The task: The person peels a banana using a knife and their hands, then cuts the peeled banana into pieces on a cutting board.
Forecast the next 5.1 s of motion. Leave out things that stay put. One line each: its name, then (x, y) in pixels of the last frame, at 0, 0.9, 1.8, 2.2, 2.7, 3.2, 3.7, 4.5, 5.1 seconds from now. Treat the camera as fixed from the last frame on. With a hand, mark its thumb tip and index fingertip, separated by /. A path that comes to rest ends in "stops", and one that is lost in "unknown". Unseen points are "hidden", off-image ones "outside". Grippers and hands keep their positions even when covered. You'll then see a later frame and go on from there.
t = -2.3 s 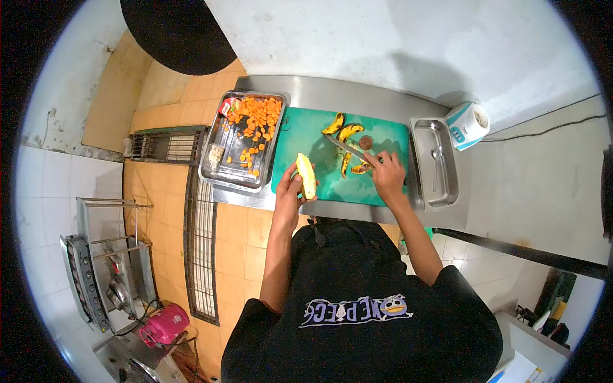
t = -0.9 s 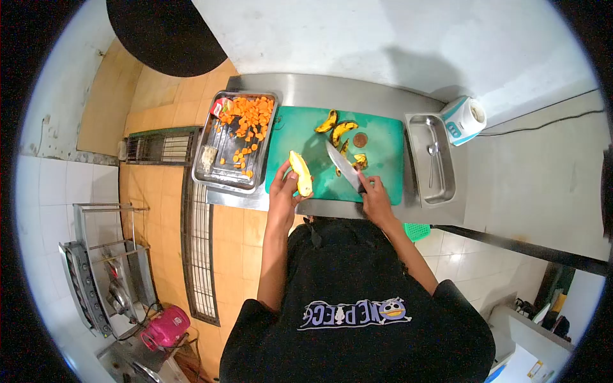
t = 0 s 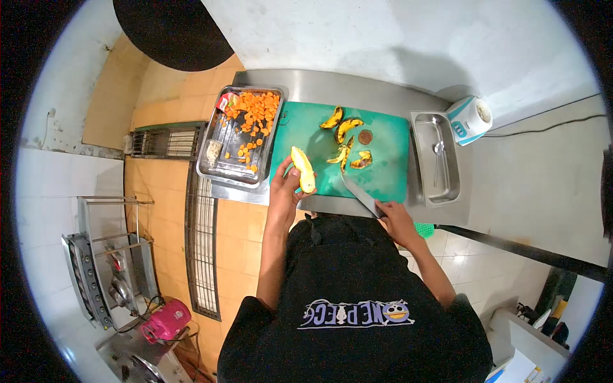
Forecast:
kitchen knife with black handle: (364, 198) (410, 164) (407, 161) (398, 162) (405, 150) (397, 147) (394, 151) (412, 151) (388, 160)
partly peeled banana: (304, 169) (377, 154) (371, 129) (379, 133) (369, 134) (375, 149) (367, 152) (361, 130) (380, 140)
left hand: (298, 169)/(296, 156) (384, 169)/(377, 141) (363, 121)/(374, 120) (375, 131)/(385, 122) (382, 141)/(374, 117) (396, 157)/(382, 134) (391, 161)/(376, 138) (368, 137)/(348, 108) (379, 145)/(360, 116)
right hand: (385, 219)/(378, 201) (430, 181)/(404, 181) (407, 172)/(403, 144) (405, 175)/(393, 144) (414, 166)/(397, 142) (404, 175)/(409, 138) (405, 180)/(411, 140) (416, 175)/(409, 144) (401, 190)/(403, 146)

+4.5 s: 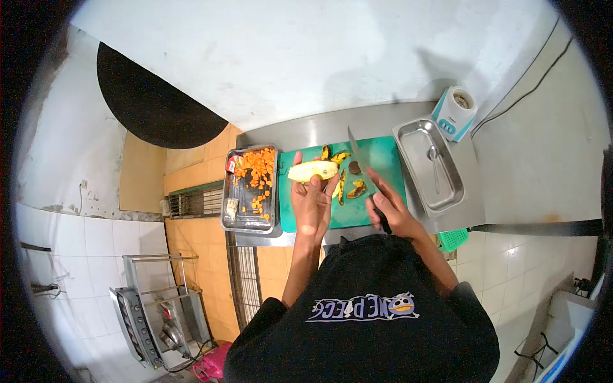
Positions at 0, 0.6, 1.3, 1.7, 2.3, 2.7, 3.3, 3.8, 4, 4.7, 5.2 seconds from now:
kitchen knife with black handle: (365, 174) (342, 191) (354, 193) (341, 200) (340, 196) (348, 194) (351, 196) (339, 208) stops
partly peeled banana: (313, 171) (336, 173) (335, 183) (334, 185) (332, 180) (335, 191) (331, 181) (337, 183) (339, 183) stops
left hand: (315, 177)/(301, 155) (330, 179)/(317, 157) (329, 176)/(329, 157) (320, 172)/(331, 170) (324, 175)/(335, 173) (325, 175)/(338, 169) (330, 174)/(323, 159) (327, 170)/(331, 159) (326, 170)/(337, 161) (332, 172)/(342, 163) (337, 174)/(343, 164)
right hand: (373, 196)/(363, 168) (360, 214)/(355, 172) (364, 209)/(350, 183) (361, 215)/(353, 174) (359, 215)/(347, 185) (361, 212)/(345, 191) (368, 212)/(356, 179) (360, 223)/(347, 188) (359, 223)/(346, 187) stops

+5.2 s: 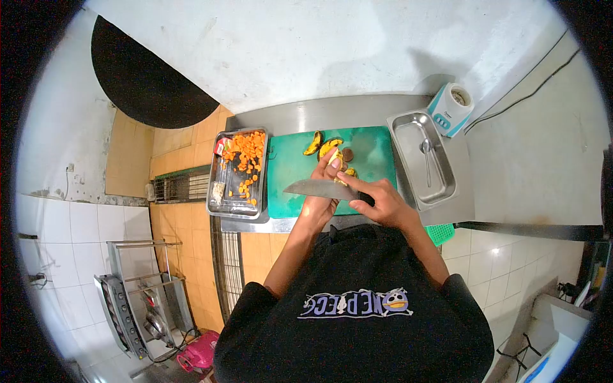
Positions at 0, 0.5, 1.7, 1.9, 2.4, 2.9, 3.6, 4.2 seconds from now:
kitchen knife with black handle: (329, 190) (331, 188) (378, 153) (378, 151) (359, 150) (345, 176) (336, 194) (325, 199)
partly peeled banana: (337, 166) (337, 163) (317, 192) (316, 196) (301, 186) (307, 191) (320, 163) (324, 163)
left hand: (332, 157)/(337, 149) (326, 153)/(334, 143) (314, 189)/(331, 171) (312, 193)/(331, 174) (308, 188)/(302, 166) (314, 191)/(308, 173) (304, 149)/(322, 138) (309, 147)/(326, 136)
right hand: (350, 205)/(340, 172) (351, 203)/(341, 171) (387, 153)/(377, 168) (387, 153)/(365, 155) (368, 156)/(356, 156) (350, 179)/(347, 182) (352, 203)/(347, 159) (346, 209)/(337, 175)

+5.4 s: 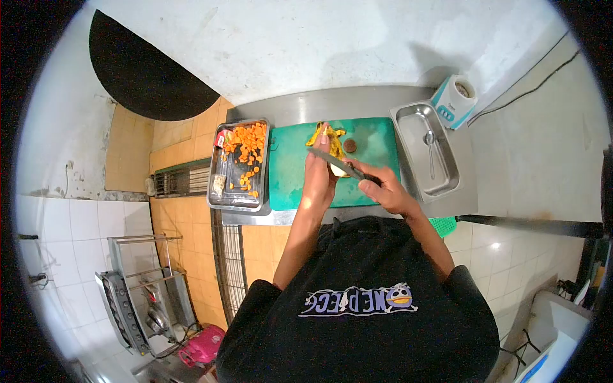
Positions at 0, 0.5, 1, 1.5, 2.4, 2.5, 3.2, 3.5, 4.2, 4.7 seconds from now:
kitchen knife with black handle: (345, 168) (346, 158) (365, 150) (356, 158) (372, 151) (376, 149) (376, 148) (379, 148) (385, 145) (388, 154)
partly peeled banana: (334, 156) (335, 164) (340, 163) (337, 161) (340, 178) (338, 181) (327, 191) (322, 184) (316, 180) (316, 180)
left hand: (321, 137)/(333, 126) (324, 139)/(332, 127) (336, 154)/(341, 133) (347, 164)/(333, 132) (347, 187)/(346, 151) (345, 192)/(347, 157) (329, 205)/(334, 182) (329, 195)/(330, 178) (314, 189)/(315, 164) (313, 183)/(314, 166)
right hand: (358, 188)/(346, 161) (361, 170)/(342, 164) (377, 152)/(389, 188) (367, 168)/(350, 155) (384, 154)/(395, 183) (386, 152)/(399, 182) (388, 150)/(391, 174) (389, 148)/(393, 175) (397, 146)/(382, 159) (398, 150)/(386, 173)

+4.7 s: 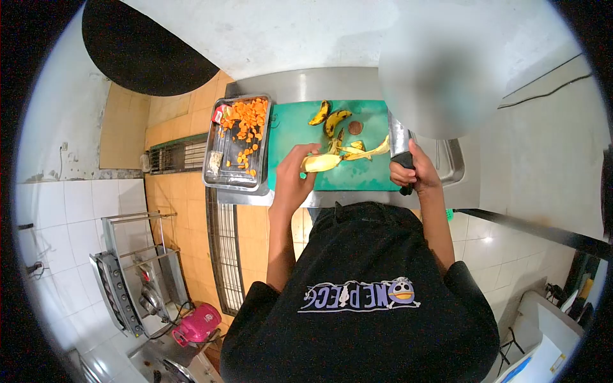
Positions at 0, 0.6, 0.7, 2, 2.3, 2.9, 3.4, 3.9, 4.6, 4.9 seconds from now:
kitchen knife with black handle: (399, 142) (382, 141) (406, 136) (334, 170) (336, 165) (340, 159) (343, 154) (348, 148) (352, 140) (350, 152)
partly peeled banana: (321, 163) (323, 172) (307, 173) (332, 152) (336, 151) (341, 149) (341, 167) (340, 171) (331, 178) (319, 168)
long strip of banana peel: (370, 152) (366, 161) (381, 156) (362, 155) stops
left hand: (317, 166)/(320, 148) (330, 178)/(327, 169) (319, 176)/(316, 169) (330, 169)/(329, 141) (333, 170)/(329, 141) (342, 168)/(338, 141) (343, 173)/(343, 162) (343, 181)/(346, 158) (330, 193)/(336, 167) (322, 183)/(324, 161)
right hand: (410, 138)/(396, 161) (399, 144)/(396, 166) (410, 139)/(405, 161) (350, 183)/(349, 143) (351, 180)/(352, 137) (354, 175)/(359, 131) (357, 171)/(365, 128) (362, 166)/(368, 126) (362, 163)/(368, 125) (365, 165)/(371, 136)

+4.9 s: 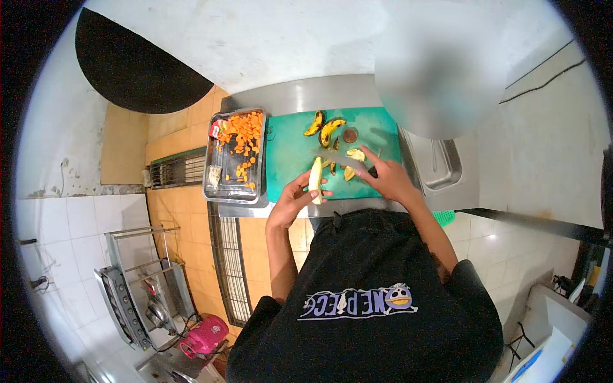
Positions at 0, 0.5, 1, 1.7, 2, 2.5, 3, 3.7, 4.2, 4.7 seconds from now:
kitchen knife with black handle: (345, 162) (340, 162) (345, 159) (385, 146) (402, 149) (425, 141) (425, 140) (418, 144) (405, 151) (400, 145)
partly peeled banana: (315, 179) (320, 168) (328, 164) (359, 165) (379, 159) (396, 155) (396, 156) (392, 157) (384, 160) (370, 171)
left hand: (318, 193)/(320, 171) (320, 173)/(325, 159) (321, 167)/(329, 159) (343, 170)/(349, 163) (344, 169)/(348, 162) (336, 164)/(337, 156) (336, 159)/(338, 147) (340, 158)/(331, 138) (316, 140)/(342, 130) (357, 166)/(372, 175)
right hand: (360, 173)/(365, 144) (354, 178)/(353, 147) (359, 176)/(360, 143) (363, 160)/(358, 157) (391, 148)/(377, 144) (411, 145)/(396, 140) (410, 145)/(396, 141) (404, 147)/(391, 143) (394, 149)/(382, 145) (378, 166)/(369, 157)

